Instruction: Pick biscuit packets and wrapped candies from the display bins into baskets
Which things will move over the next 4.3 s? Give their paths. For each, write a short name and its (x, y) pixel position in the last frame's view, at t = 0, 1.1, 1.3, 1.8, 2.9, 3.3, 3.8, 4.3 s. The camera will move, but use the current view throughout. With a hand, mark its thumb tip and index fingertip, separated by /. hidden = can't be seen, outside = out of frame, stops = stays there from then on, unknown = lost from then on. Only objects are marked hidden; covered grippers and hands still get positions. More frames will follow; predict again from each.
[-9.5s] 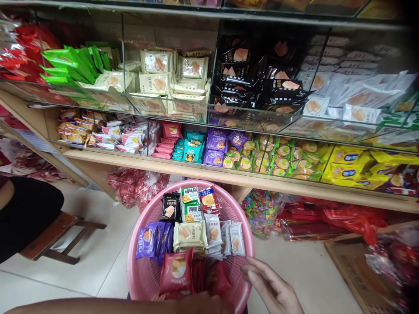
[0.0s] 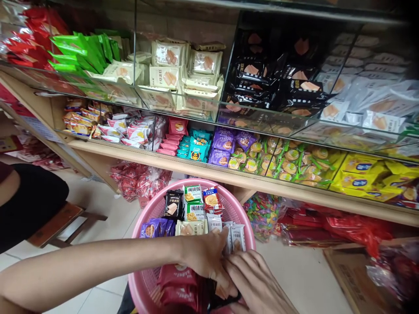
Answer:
bunch of black biscuit packets: (221, 290) (212, 276) (211, 276) (208, 274) (209, 273) (210, 272) hidden hidden
left hand: (239, 305)/(238, 239) (182, 241)/(198, 213) (179, 241)/(194, 217) (176, 242)/(192, 218) (177, 248)/(194, 223) (179, 245)/(193, 223) (175, 227)/(188, 206) (204, 160)/(217, 144)
right hand: (231, 294)/(222, 266) (219, 271)/(215, 268) (224, 275)/(214, 264) (218, 270)/(210, 269) (216, 269)/(210, 266) (225, 268)/(214, 262) unknown

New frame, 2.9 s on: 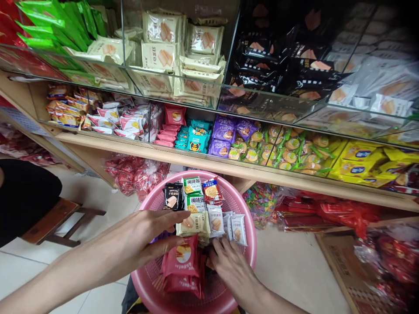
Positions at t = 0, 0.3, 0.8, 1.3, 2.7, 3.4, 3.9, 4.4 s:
bunch of black biscuit packets: (211, 262) (212, 260) hidden hidden hidden hidden hidden (238, 258)
bunch of black biscuit packets: (314, 69) (314, 69) (314, 69) (314, 69) (317, 60) (330, 63) outside (257, 198)
left hand: (182, 240)/(197, 214) (183, 238)/(196, 214) (178, 219)/(191, 197) (211, 145)/(223, 128) (338, 49)/(318, 51) (317, 88)/(326, 59) outside (270, 210)/(268, 185)
right hand: (218, 257)/(212, 254) (227, 256)/(216, 251) unknown

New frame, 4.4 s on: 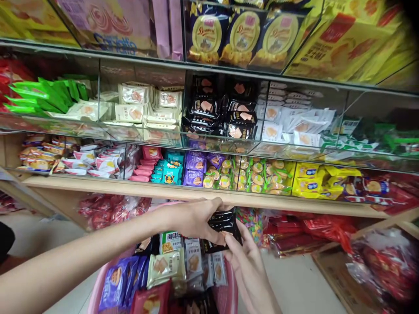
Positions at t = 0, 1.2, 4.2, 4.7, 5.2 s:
bunch of black biscuit packets: (221, 229) (216, 311) hidden hidden (199, 309)
bunch of black biscuit packets: (205, 106) (205, 106) (200, 111) (196, 96) (211, 267)
left hand: (226, 243)/(228, 216) (210, 308)/(215, 278) (203, 120)/(212, 106) (201, 103)/(198, 84) (212, 268)/(213, 253)
right hand: (230, 233)/(235, 215) outside/(230, 279) unknown

